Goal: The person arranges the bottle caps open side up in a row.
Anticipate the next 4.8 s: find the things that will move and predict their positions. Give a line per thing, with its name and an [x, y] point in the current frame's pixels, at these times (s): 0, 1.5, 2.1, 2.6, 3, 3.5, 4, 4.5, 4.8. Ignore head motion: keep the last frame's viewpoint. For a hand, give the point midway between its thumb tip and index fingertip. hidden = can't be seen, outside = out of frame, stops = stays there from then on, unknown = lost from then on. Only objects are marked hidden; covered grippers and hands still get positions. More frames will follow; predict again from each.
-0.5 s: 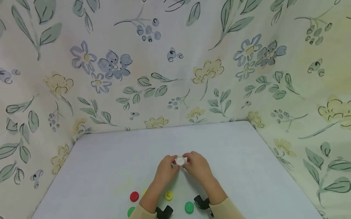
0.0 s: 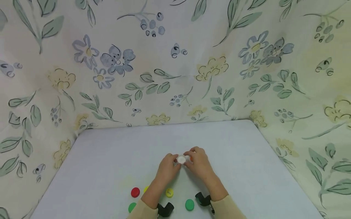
left hand: [179, 162] [179, 163] [179, 161] [179, 160] [185, 168] [189, 183] [188, 195] [190, 205] [188, 206]
right hand: [184, 161] [187, 160] [190, 157] [197, 158] [193, 172] [192, 190] [195, 202] [193, 208] [192, 211]

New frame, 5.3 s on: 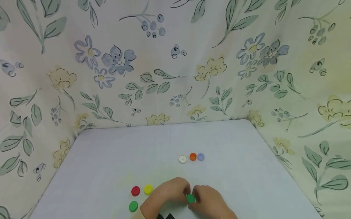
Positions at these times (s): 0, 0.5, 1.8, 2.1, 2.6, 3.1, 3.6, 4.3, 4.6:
green bottle cap: [190, 198] [191, 191] [186, 167] [181, 161] [176, 156] [174, 157] stops
left hand: [188, 201] [190, 195] [186, 168] [180, 160] [174, 155] [171, 157] [170, 159] stops
right hand: [192, 205] [191, 197] [187, 169] [183, 162] [178, 155] [174, 159] [173, 160] [175, 157] [179, 155]

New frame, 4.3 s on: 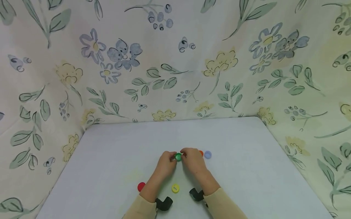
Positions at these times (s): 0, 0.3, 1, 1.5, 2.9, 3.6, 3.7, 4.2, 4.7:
small yellow bottle cap: [175, 188] [175, 188] [175, 188] [175, 188] [176, 188] [176, 185] [176, 184] [176, 179] [176, 175]
left hand: [175, 158] [175, 157] [174, 154] [170, 169] [175, 191] [175, 188] [175, 187] [176, 182] [175, 177]
right hand: [181, 155] [185, 153] [187, 161] [180, 178] [178, 192] [177, 188] [177, 187] [177, 182] [177, 174]

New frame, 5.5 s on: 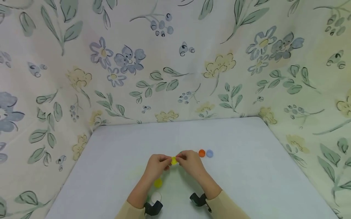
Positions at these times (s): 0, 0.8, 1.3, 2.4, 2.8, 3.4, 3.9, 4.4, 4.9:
left hand: [171, 161] [171, 155] [169, 156] [170, 156] [170, 156] [168, 155] [160, 157] [156, 173] [155, 181]
right hand: [175, 160] [175, 152] [175, 153] [180, 152] [179, 155] [187, 148] [173, 156] [160, 177] [158, 184]

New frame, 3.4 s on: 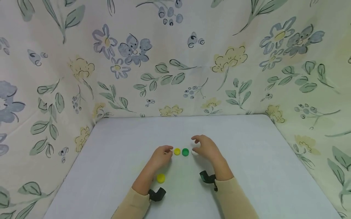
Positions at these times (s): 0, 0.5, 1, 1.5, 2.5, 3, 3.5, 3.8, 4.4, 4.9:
yellow bottle cap: [161, 178] [161, 178] [161, 178] [160, 178] [161, 177] [161, 176] [162, 170] [163, 164] [162, 155] [165, 150]
left hand: [172, 151] [163, 154] [160, 170] [158, 178] [159, 179] [160, 178] [160, 171] [160, 166] [159, 156] [161, 153]
right hand: [191, 145] [177, 153] [163, 174] [161, 181] [161, 180] [162, 178] [162, 170] [164, 166] [164, 156] [168, 149]

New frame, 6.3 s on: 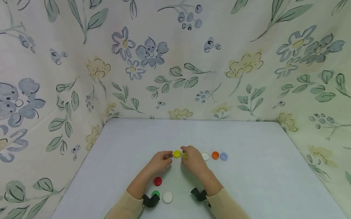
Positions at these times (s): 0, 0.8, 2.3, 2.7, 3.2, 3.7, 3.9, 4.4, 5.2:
white bottle cap: [168, 196] [168, 196] [169, 195] [169, 193] [170, 189] [170, 179] [170, 169] [169, 152] [167, 153]
left hand: [172, 158] [165, 183] [167, 198] [167, 197] [169, 193] [169, 177] [169, 168] [167, 151] [163, 152]
right hand: [181, 154] [172, 188] [170, 199] [170, 197] [171, 191] [172, 178] [172, 168] [172, 150] [169, 154]

